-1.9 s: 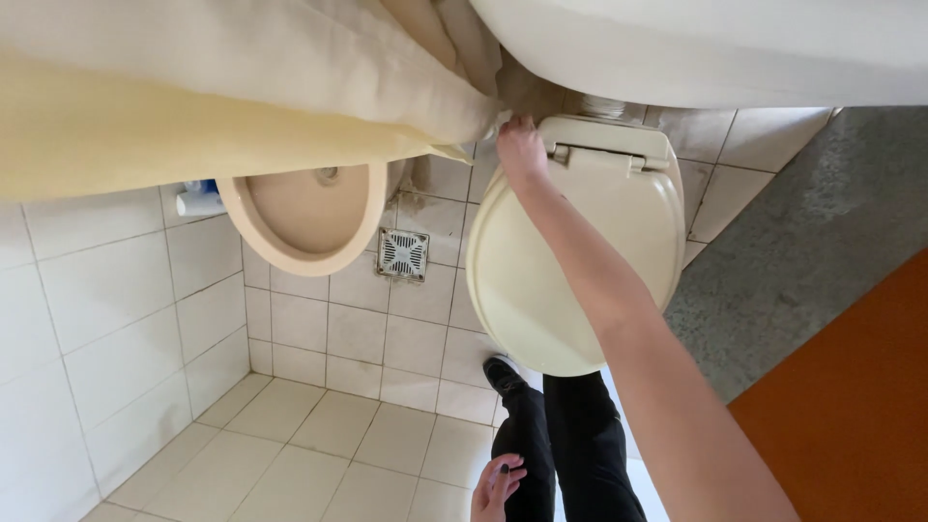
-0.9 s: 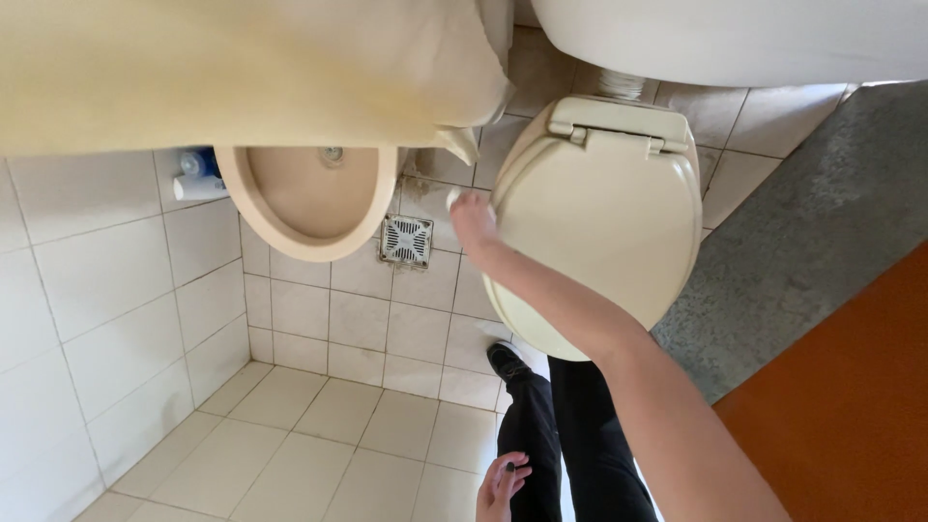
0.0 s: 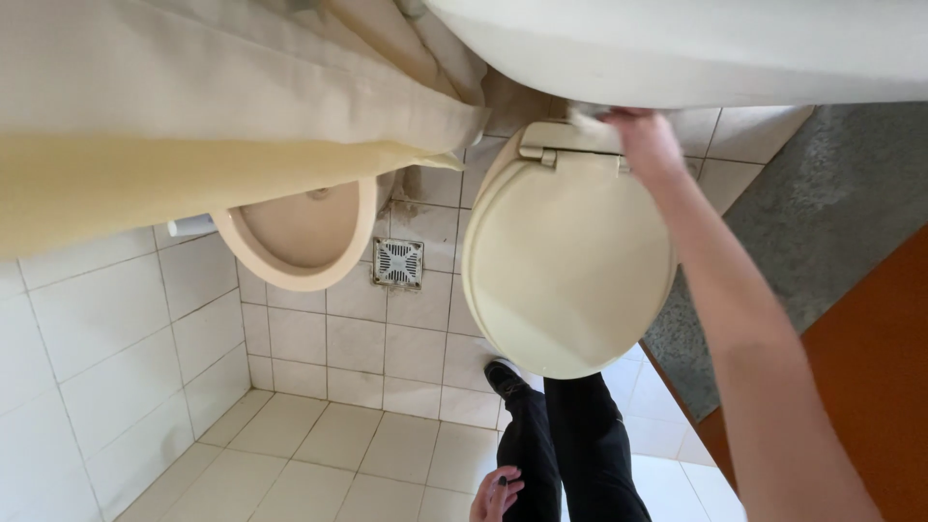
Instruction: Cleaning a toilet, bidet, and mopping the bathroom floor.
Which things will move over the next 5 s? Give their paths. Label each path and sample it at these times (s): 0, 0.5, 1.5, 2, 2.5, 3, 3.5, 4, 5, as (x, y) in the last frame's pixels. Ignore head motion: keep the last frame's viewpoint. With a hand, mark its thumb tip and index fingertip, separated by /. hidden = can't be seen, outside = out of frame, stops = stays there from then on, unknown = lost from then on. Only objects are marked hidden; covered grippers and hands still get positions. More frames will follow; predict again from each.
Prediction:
white paper tissue: (589, 125) (590, 121) (683, 316) (662, 166) (662, 307) (456, 324) (538, 214) (453, 284) (561, 384)
left hand: (501, 474)/(511, 464) (504, 466)/(513, 454) (492, 500)/(502, 484) (496, 494)/(506, 484) (496, 501)/(506, 487) (491, 513)/(502, 497) outside/(510, 509) (493, 521)/(503, 506) (483, 355)/(480, 346)
right hand: (623, 127)/(603, 121) (622, 128)/(600, 117) (679, 341)/(681, 326) (679, 181)/(666, 166) (662, 311)/(665, 305) (482, 334)/(466, 327) (554, 237)/(548, 223) (462, 276)/(464, 276) (592, 387)/(576, 381)

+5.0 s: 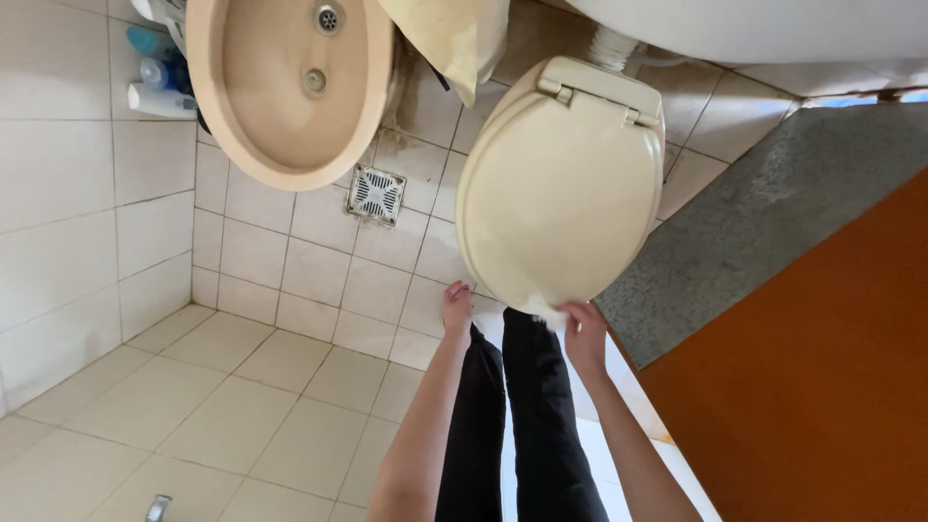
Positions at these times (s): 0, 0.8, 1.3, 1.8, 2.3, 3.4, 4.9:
white paper tissue: (545, 310) (445, 303) (446, 324) (428, 321) (460, 189) (562, 331) (653, 151)
cream toilet lid: (563, 203) (563, 203) (563, 203) (563, 203) (563, 203) (568, 208) (719, 122)
left hand: (465, 287)/(462, 279) (436, 347)/(437, 335) (436, 349)/(420, 315) (434, 327)/(423, 319) (431, 386)/(424, 371) (494, 295)/(488, 283) (660, 102)/(636, 114)
right hand: (572, 316)/(559, 309) (451, 314)/(444, 296) (450, 334)/(442, 309) (442, 333)/(443, 317) (473, 186)/(467, 181) (565, 335)/(575, 327) (663, 161)/(657, 149)

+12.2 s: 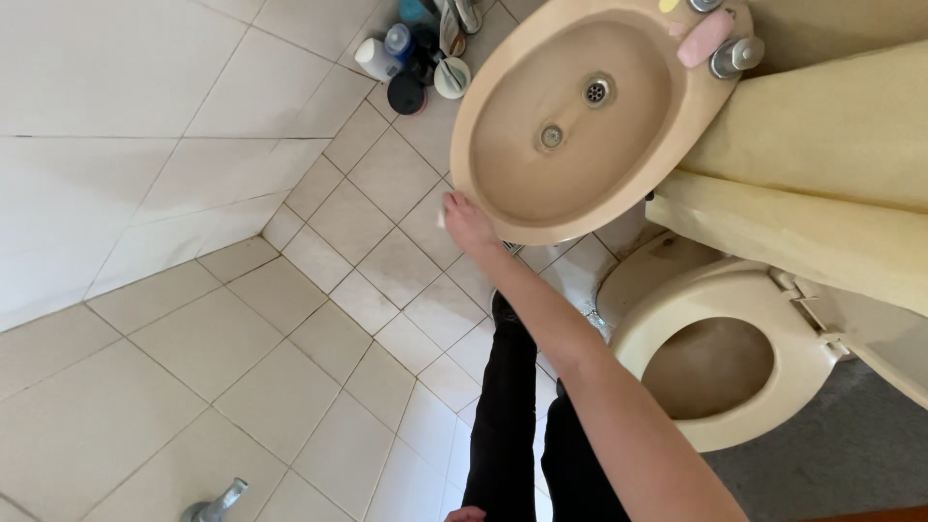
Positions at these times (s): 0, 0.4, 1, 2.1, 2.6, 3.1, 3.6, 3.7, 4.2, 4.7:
white paper tissue: (442, 218) (616, 354) (797, 467) hidden hidden hidden hidden hidden hidden hidden
cream toilet lid: (887, 345) (887, 345) (887, 345) (667, 351) (706, 392) stops
right hand: (459, 221)/(450, 207) (629, 358)/(617, 336) outside (691, 440)/(683, 445) outside outside outside outside outside outside

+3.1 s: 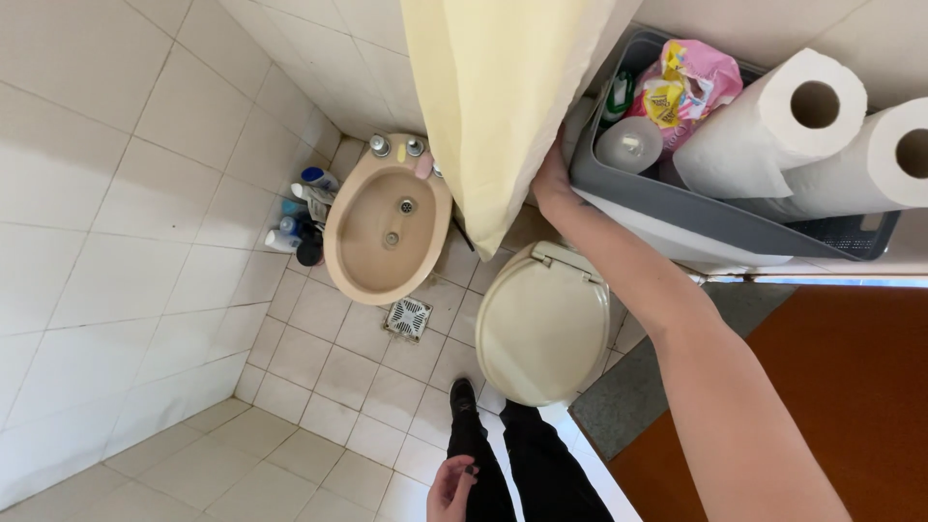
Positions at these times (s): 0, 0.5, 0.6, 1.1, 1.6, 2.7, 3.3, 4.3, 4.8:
left hand: (469, 472)/(470, 460) (472, 480)/(473, 466) (470, 482)/(471, 469) (468, 496)/(468, 481) outside outside outside outside outside
right hand: (537, 157)/(518, 126) (537, 163)/(513, 137) (532, 156)/(511, 133) (536, 178)/(528, 150) (570, 466)/(568, 457) outside outside outside outside

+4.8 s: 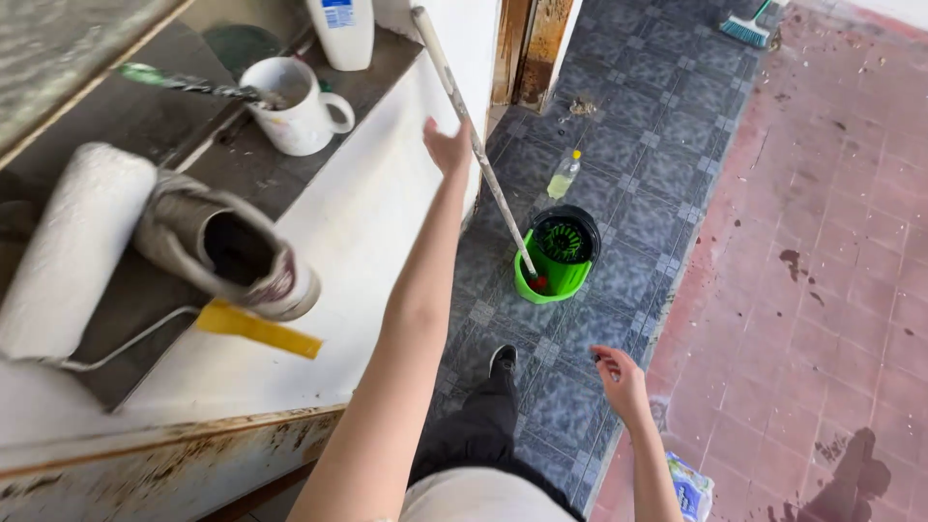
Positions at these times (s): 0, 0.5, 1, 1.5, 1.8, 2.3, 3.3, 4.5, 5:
mop with long white handle: (484, 164) (530, 156) (594, 186) (630, 184) (613, 181) (631, 174) (646, 186) (657, 197) (594, 233)
left hand: (468, 117)/(429, 118) (546, 53)/(541, 66) (683, 100)/(666, 83) (797, 46)/(753, 62) (718, 85)/(708, 102) (785, 90)/(751, 97) (774, 88)/(759, 78) (776, 118)/(748, 112) (652, 205)/(615, 150)
right hand: (598, 359)/(593, 343) (636, 179)/(635, 155) (598, 171)/(588, 160) (614, 160)/(604, 150) (609, 170)/(598, 158) (609, 187)/(603, 170) (661, 172)/(653, 160) (641, 176)/(642, 188) (607, 175)/(618, 189)

